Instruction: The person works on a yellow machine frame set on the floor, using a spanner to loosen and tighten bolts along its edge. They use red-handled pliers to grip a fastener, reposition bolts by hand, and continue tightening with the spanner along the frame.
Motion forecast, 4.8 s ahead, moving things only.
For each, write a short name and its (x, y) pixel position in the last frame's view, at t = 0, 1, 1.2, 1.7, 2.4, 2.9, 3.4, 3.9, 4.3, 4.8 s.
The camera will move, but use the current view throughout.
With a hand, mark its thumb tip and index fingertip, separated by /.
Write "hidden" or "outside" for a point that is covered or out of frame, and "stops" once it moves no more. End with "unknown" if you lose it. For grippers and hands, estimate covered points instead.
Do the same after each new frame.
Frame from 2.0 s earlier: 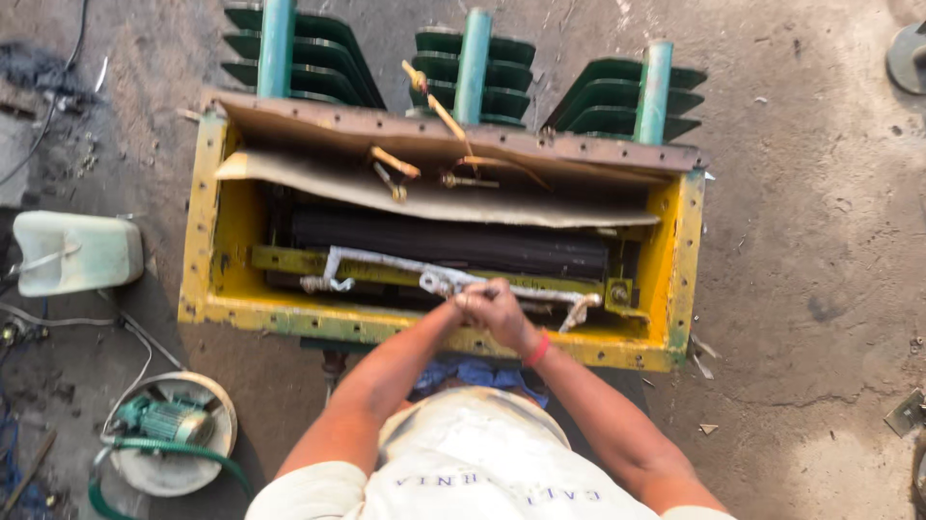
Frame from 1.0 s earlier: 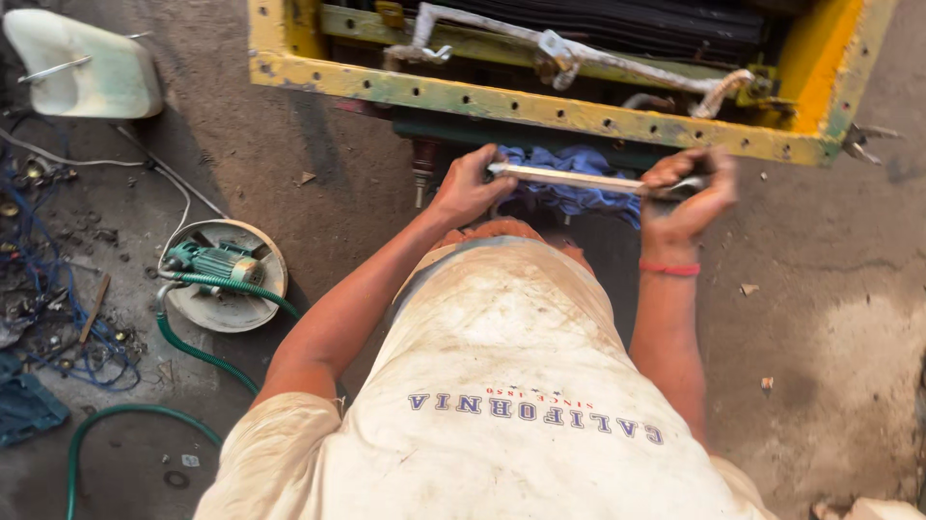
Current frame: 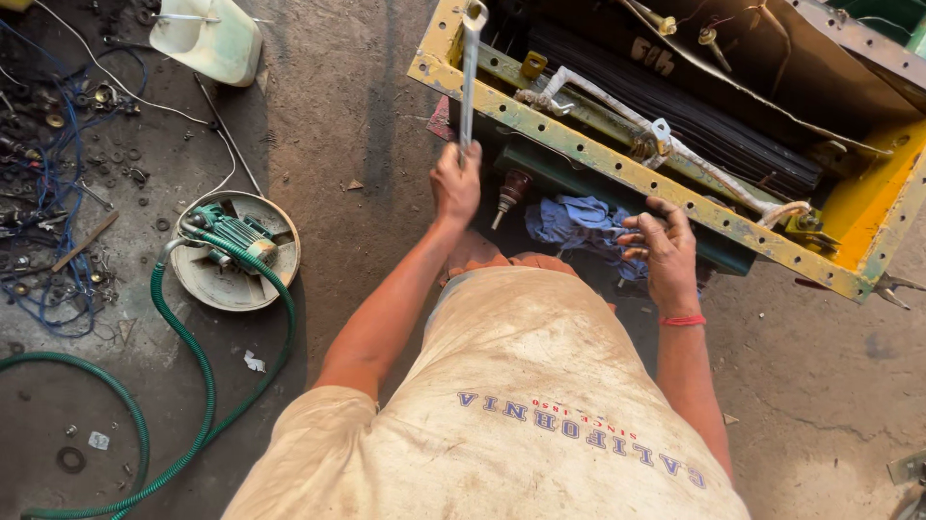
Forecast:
silver ring spanner: (469, 84) (427, 60) stops
short taped lead with metal lug: (655, 142) (655, 142) (649, 162) (611, 175) (603, 186) (597, 207) (619, 196) (619, 208) (624, 194) (617, 192)
left hand: (475, 141)/(468, 158) (521, 95)/(509, 86) (635, 146)/(639, 136) (619, 164)/(590, 167) (618, 207)/(586, 202) (610, 190)/(591, 213) (615, 213)/(607, 221) (604, 221)/(586, 235) (621, 202)/(611, 204) (590, 199)/(584, 200)
right hand: (645, 213)/(648, 197) (740, 254)/(735, 251) (739, 214)/(739, 212) (724, 205)/(727, 203) (709, 220)/(712, 225) (657, 194)/(663, 188) (642, 183)/(630, 165) (645, 179)/(639, 178) (634, 205)/(622, 212) (617, 200)/(611, 201)

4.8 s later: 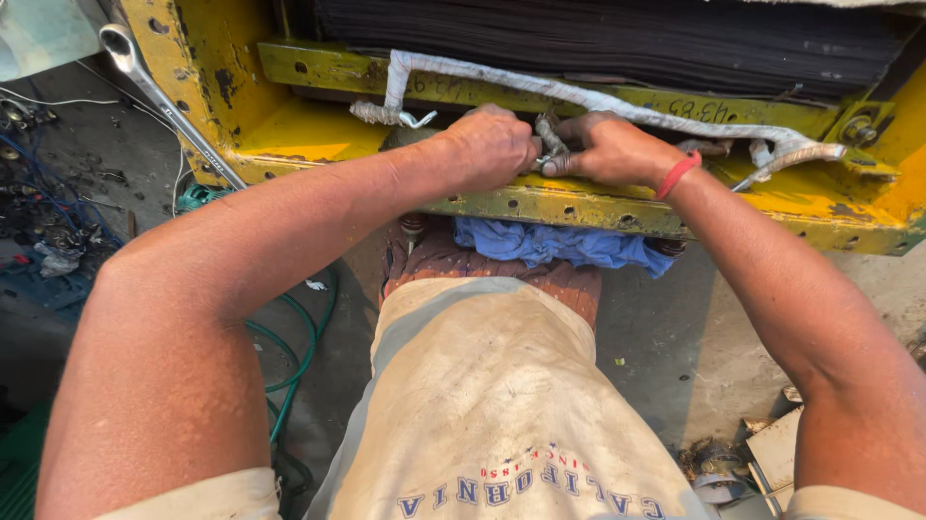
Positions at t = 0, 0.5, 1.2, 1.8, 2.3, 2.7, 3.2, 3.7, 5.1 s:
red-handled pliers: outside outside outside outside outside outside outside hidden (594, 71)
short taped lead with metal lug: (550, 149) (539, 144) (542, 151) (538, 147) (537, 156) (538, 167) (535, 150) (556, 145) (573, 113)
left hand: (518, 164)/(512, 160) (501, 151)/(492, 153) (505, 162)/(501, 159) (509, 168)/(507, 161) (526, 162)/(496, 177) (527, 175)/(506, 195) (518, 154)/(487, 164) (565, 144)/(554, 152) (571, 75)/(590, 45)
right hand: (545, 174)/(549, 152) (532, 163)/(548, 141) (533, 169)/(543, 141) (534, 170)/(554, 141) (533, 169)/(548, 160) (536, 172)/(547, 168) outside outside (631, 44)/outside

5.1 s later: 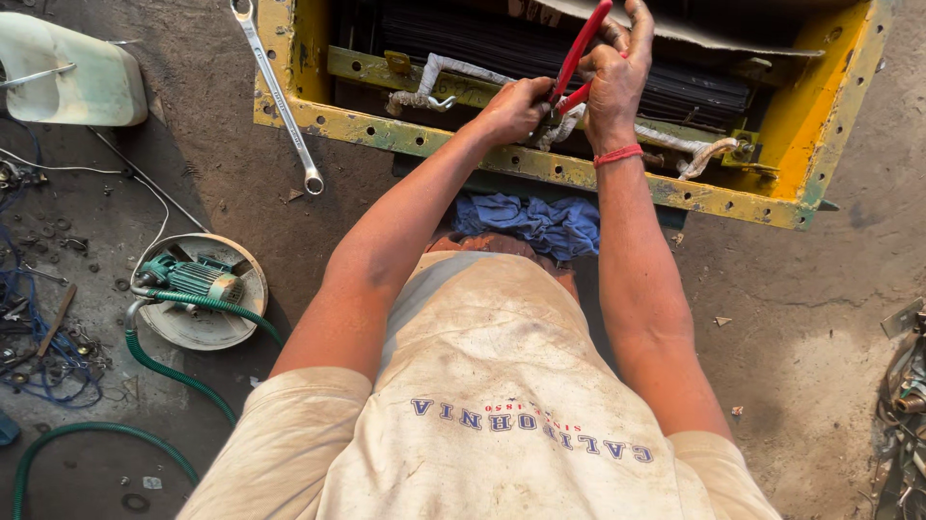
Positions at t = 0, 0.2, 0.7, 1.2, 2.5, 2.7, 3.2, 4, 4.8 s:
red-handled pliers: (570, 79) (566, 74) (550, 104) (547, 151) (548, 99) (537, 104) (529, 103) (530, 98) (537, 93)
short taped lead with metal lug: (551, 134) (549, 132) hidden hidden (525, 149) (523, 154) (522, 153) (521, 162) (525, 165)
left hand: (550, 104)/(561, 89) (546, 108)/(557, 93) (585, 36)/(593, 72) (551, 79)/(570, 95) (519, 190)/(497, 203) (520, 194)/(499, 207) (523, 193)/(499, 206) (522, 205)/(506, 212) (517, 213)/(503, 225)
right hand: (592, 63)/outside (582, 43)/outside (544, 129)/(573, 58) (540, 171)/(568, 108) (557, 111)/(573, 67) (543, 119)/(553, 64) (529, 121)/(533, 58) (527, 109)/(534, 52) (547, 95)/(562, 65)

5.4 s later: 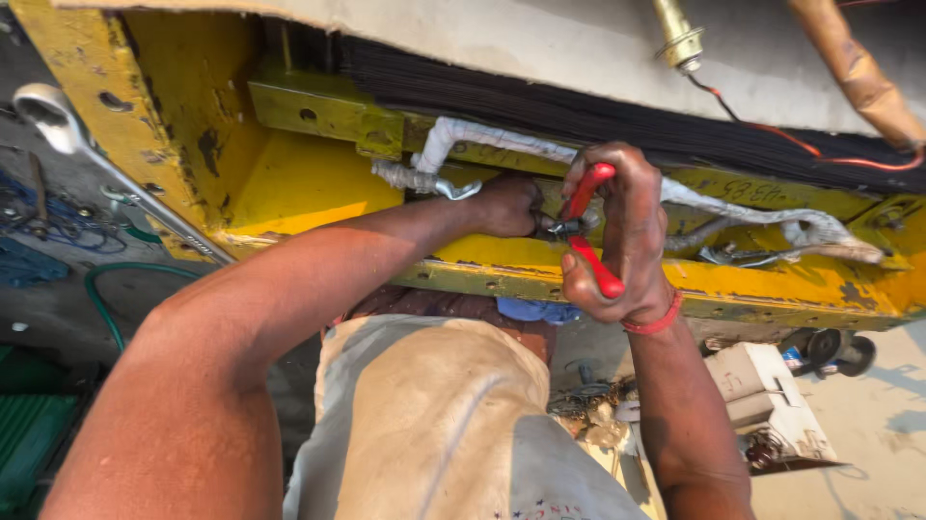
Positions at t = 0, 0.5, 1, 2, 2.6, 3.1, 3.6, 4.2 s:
red-handled pliers: (582, 228) (702, 221) (742, 272) (715, 306) (742, 386) (893, 316) outside outside
short taped lead with metal lug: (556, 222) (567, 206) (572, 207) (571, 200) (552, 141) (553, 115) (594, 217) (594, 217)
left hand: (552, 230)/(540, 212) (530, 202)/(532, 203) (531, 194)/(533, 195) (530, 209)/(533, 204) (516, 171)/(518, 142) (522, 115)/(510, 81) (557, 171)/(543, 160) (544, 138)/(531, 124)
right hand: (587, 253)/(617, 157) (742, 276)/(792, 211) (776, 344)/(823, 304) (862, 375)/(848, 344) (763, 370)/(755, 347) (864, 295)/(862, 294) outside (699, 252)/(703, 239)

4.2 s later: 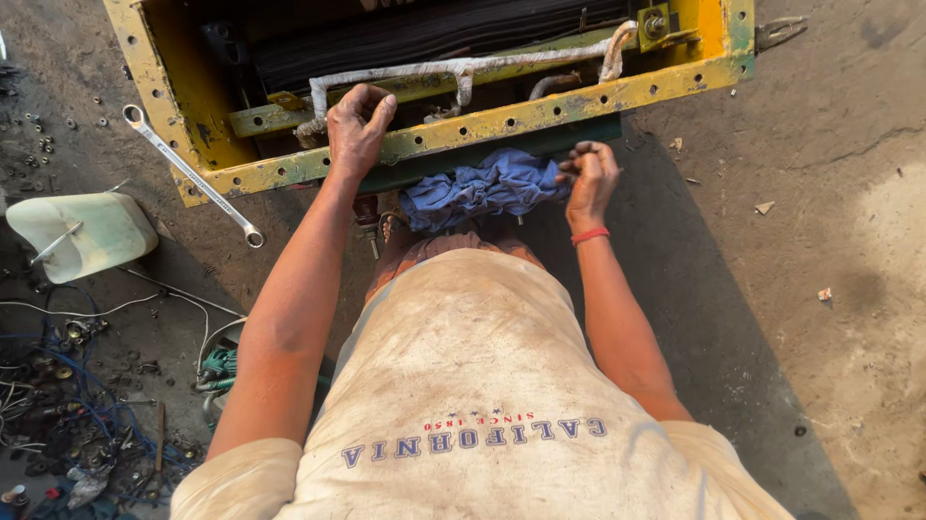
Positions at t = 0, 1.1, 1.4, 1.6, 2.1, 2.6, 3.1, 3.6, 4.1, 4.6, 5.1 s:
short taped lead with metal lug: (441, 114) (440, 121) (464, 136) (462, 144) (472, 164) (445, 138) (442, 116) hidden hidden hidden (445, 128)
left hand: (389, 96)/(384, 100) (427, 119)/(428, 123) (444, 134)/(443, 142) (444, 150)/(451, 153) (446, 172)/(453, 171) (457, 155)/(450, 154) (443, 143)/(441, 141) (433, 145)/(441, 138) (431, 143)/(442, 135) (433, 147)/(437, 139) (436, 147)/(436, 146)
right hand: (581, 144)/(580, 138) (507, 158)/(505, 151) (523, 135)/(514, 139) (509, 111)/(504, 119) (462, 122)/(465, 119) (433, 135)/(422, 131) (438, 117)/(438, 110) (426, 126)/(420, 121) (425, 136)/(423, 129) (432, 129)/(428, 131) (560, 68)/(561, 60)

